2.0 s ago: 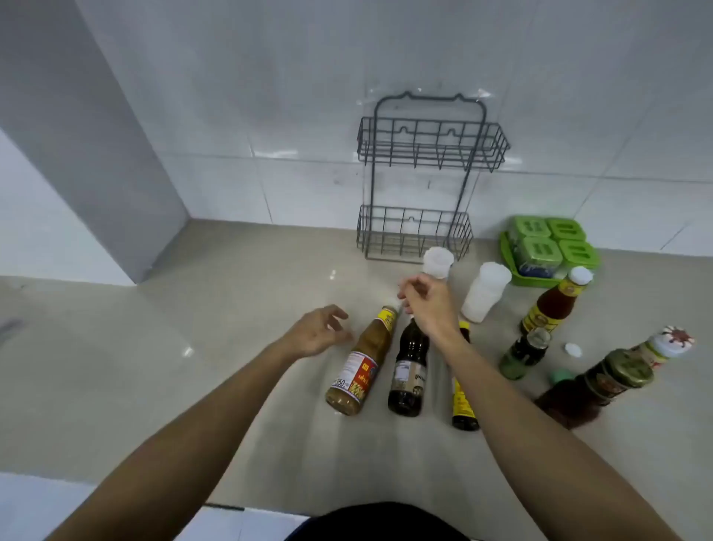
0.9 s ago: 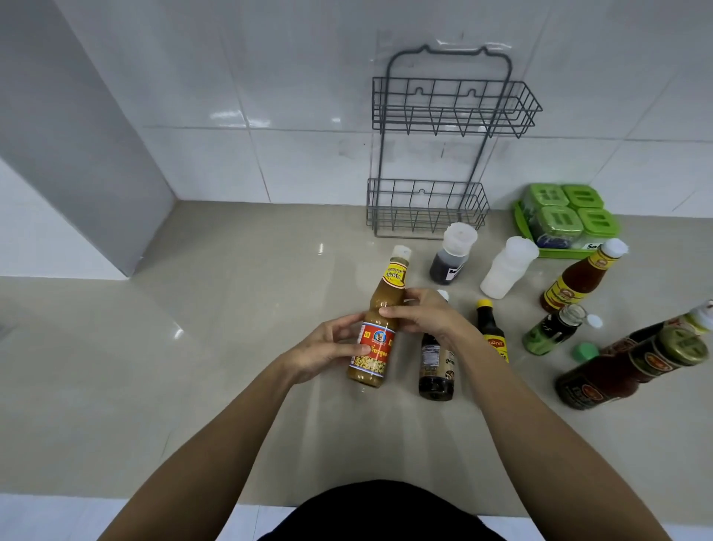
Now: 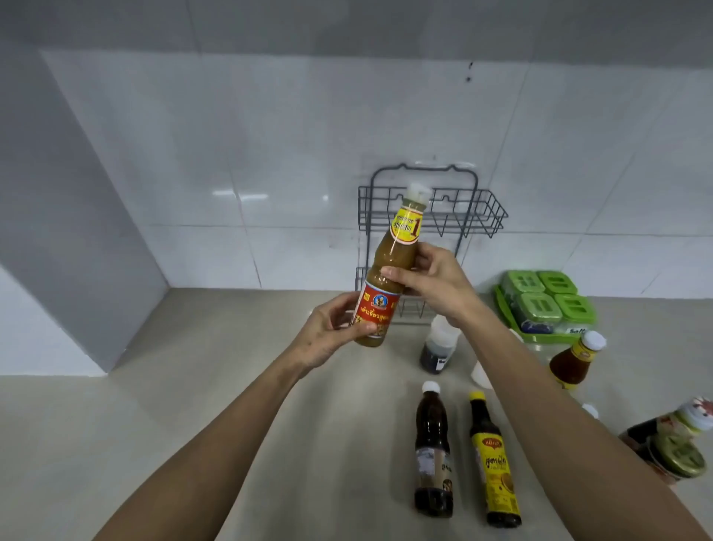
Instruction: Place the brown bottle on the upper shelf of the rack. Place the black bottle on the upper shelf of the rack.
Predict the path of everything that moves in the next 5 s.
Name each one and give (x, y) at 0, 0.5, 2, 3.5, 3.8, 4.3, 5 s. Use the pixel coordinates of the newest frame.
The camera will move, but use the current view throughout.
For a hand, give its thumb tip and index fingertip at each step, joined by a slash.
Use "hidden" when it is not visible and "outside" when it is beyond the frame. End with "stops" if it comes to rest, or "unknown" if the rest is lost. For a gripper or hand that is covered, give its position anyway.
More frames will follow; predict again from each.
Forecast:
brown sauce bottle with red label: (391, 270) (412, 141) (379, 169) stops
black bottle with white cap and beige label: (433, 452) (433, 452) (434, 447) (394, 318) (393, 276) (436, 143) (412, 181)
left hand: (376, 318)/(371, 296) (369, 250)/(362, 205) (367, 258)/(360, 207) (392, 378)/(383, 349) (392, 334)/(383, 304) (370, 236)/(356, 192) (364, 254)/(360, 206)
right hand: (385, 276)/(391, 253) (398, 162)/(422, 126) (424, 388)/(448, 386) (386, 297)/(392, 290) (387, 270)/(392, 262) (423, 153)/(447, 131) (401, 182)/(420, 162)

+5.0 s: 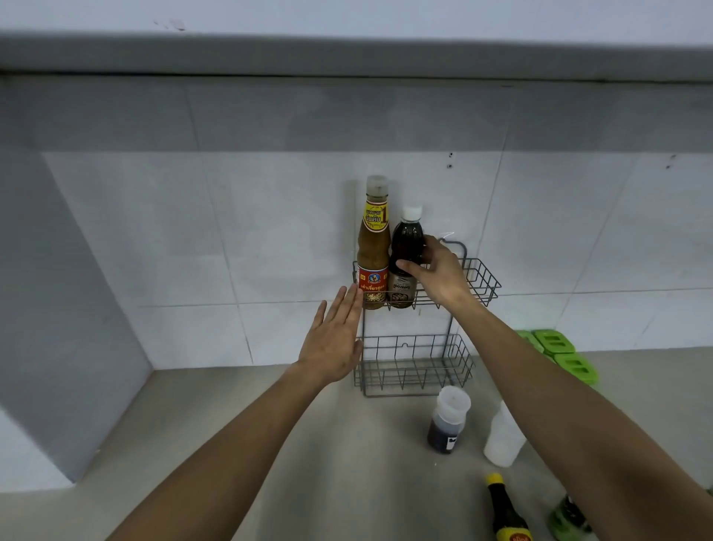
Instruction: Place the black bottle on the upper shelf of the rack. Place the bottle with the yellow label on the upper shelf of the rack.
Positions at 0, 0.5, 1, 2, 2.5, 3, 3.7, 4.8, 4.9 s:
Maggi bottle with yellow label and cap: (510, 529) (510, 529) (510, 529) outside (492, 518) (457, 440) (454, 248) (433, 261) (432, 258)
left hand: (364, 333)/(357, 285) (365, 335)/(358, 286) (366, 340)/(356, 292) (516, 531)/(504, 531) (482, 497)/(473, 466) (449, 420)/(446, 390) (373, 338)/(356, 287) (370, 335)/(356, 285) (368, 334)/(354, 285)
right hand: (397, 261)/(412, 240) (400, 264)/(411, 242) (416, 285)/(428, 266) outside outside/(490, 529) (445, 461)/(451, 446) (439, 277)/(449, 255) (427, 290)/(431, 267) (422, 285)/(431, 265)

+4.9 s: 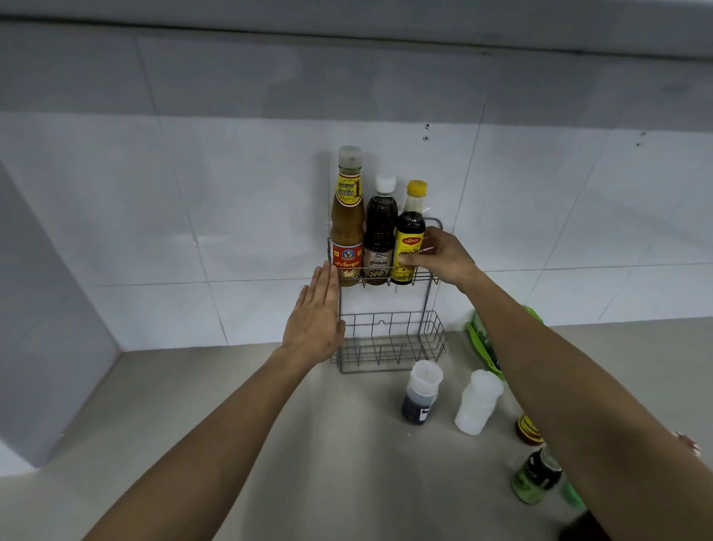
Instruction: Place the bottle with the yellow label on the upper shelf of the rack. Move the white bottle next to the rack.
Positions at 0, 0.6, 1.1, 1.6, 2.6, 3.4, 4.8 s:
translucent shaker with dark contents: (421, 393) (421, 393) (421, 393) (421, 393) (456, 366) (460, 325) (465, 322)
white salt shaker: (478, 403) (478, 403) (478, 403) (478, 403) (478, 403) (478, 403) (472, 371)
left hand: (344, 312)/(329, 262) (346, 314)/(333, 263) (347, 314)/(333, 263) (366, 348)/(344, 302) (425, 431)/(393, 400) (426, 424)/(400, 396) (427, 423)/(400, 395)
right hand: (399, 263)/(409, 243) (402, 265)/(410, 249) (402, 263)/(410, 246) (448, 287)/(455, 283) (467, 355)/(454, 334) (463, 322)/(461, 301) (485, 363)/(469, 341)

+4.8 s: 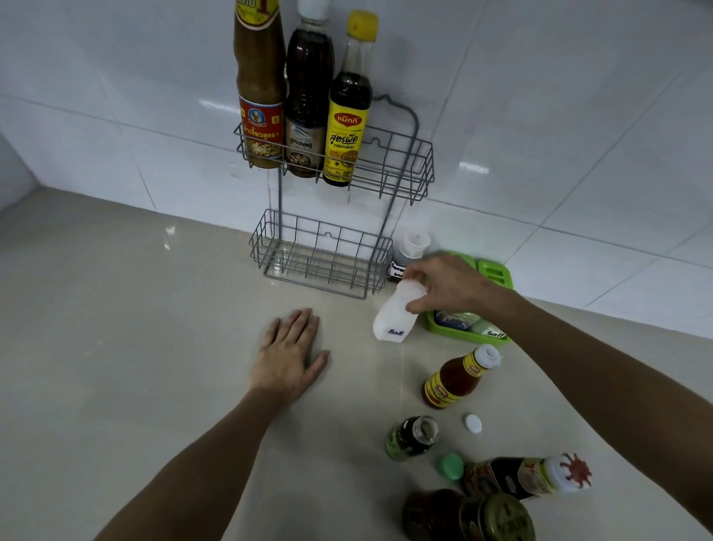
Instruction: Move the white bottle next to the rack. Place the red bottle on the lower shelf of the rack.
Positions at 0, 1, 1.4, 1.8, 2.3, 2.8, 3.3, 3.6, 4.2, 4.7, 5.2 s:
white salt shaker: (399, 311) (406, 276) stops
red sauce bottle with gold cap and black label: (462, 519) (462, 519) (462, 519) (462, 519) (462, 519) (448, 503) (386, 527) (325, 507) (280, 494) (261, 497) (204, 468)
left hand: (326, 349)/(314, 313) (325, 349)/(313, 313) (325, 349)/(313, 314) (325, 349)/(313, 313) (339, 354)/(333, 326) outside/(490, 497) outside/(476, 526) (432, 533)/(417, 537) (384, 502)/(371, 518) (354, 505)/(346, 524) (264, 468)/(260, 496)
right hand: (409, 306)/(405, 278) (410, 274)/(413, 246) (411, 275)/(413, 249) (410, 271)/(412, 251) (444, 318)/(440, 299) outside/(500, 506) (493, 528)/(476, 470) (464, 520)/(442, 457) (418, 495)/(400, 437) (397, 506)/(376, 437) (306, 481)/(289, 412)

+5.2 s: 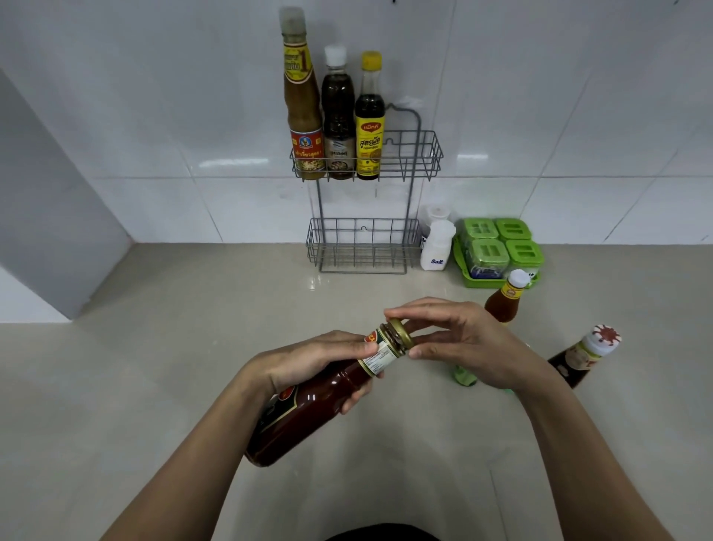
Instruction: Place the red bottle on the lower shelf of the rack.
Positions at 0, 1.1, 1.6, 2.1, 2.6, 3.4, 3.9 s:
red sauce bottle with gold cap and black label: (324, 397) (261, 394) (248, 404) (277, 383) (281, 376) (298, 344) (305, 286)
left hand: (381, 348)/(379, 376) (327, 350)/(329, 372) (316, 353)/(323, 380) (335, 338)/(330, 350) (341, 333)/(331, 339) (328, 339)/(331, 314) (308, 334)/(309, 296)
right hand: (408, 355)/(387, 315) (334, 347)/(335, 324) (315, 327)/(331, 320) (329, 295)/(350, 311) (339, 291)/(351, 304) (318, 274)/(335, 277) (297, 285)/(309, 264)

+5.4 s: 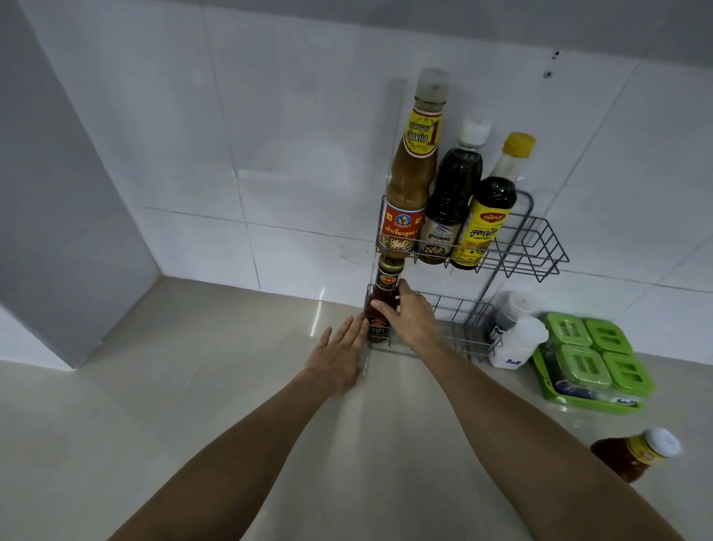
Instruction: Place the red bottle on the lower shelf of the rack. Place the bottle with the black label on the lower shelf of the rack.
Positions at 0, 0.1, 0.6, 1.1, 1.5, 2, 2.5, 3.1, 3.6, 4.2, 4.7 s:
dark bottle with colorful label and red-white cap: hidden hidden outside outside outside outside outside outside outside outside (373, 539)
left hand: (360, 362)/(365, 316) (359, 363)/(365, 316) (376, 368)/(371, 321) (622, 540)/(628, 510) outside outside outside outside (478, 537)/outside (446, 519)/outside (447, 512)/(440, 532)
right hand: (372, 302)/(391, 290) (373, 302)/(390, 290) (409, 321)/(412, 306) outside outside outside outside outside/(529, 516) (519, 524)/(496, 486) (483, 509)/(462, 473) (476, 501)/(459, 467)

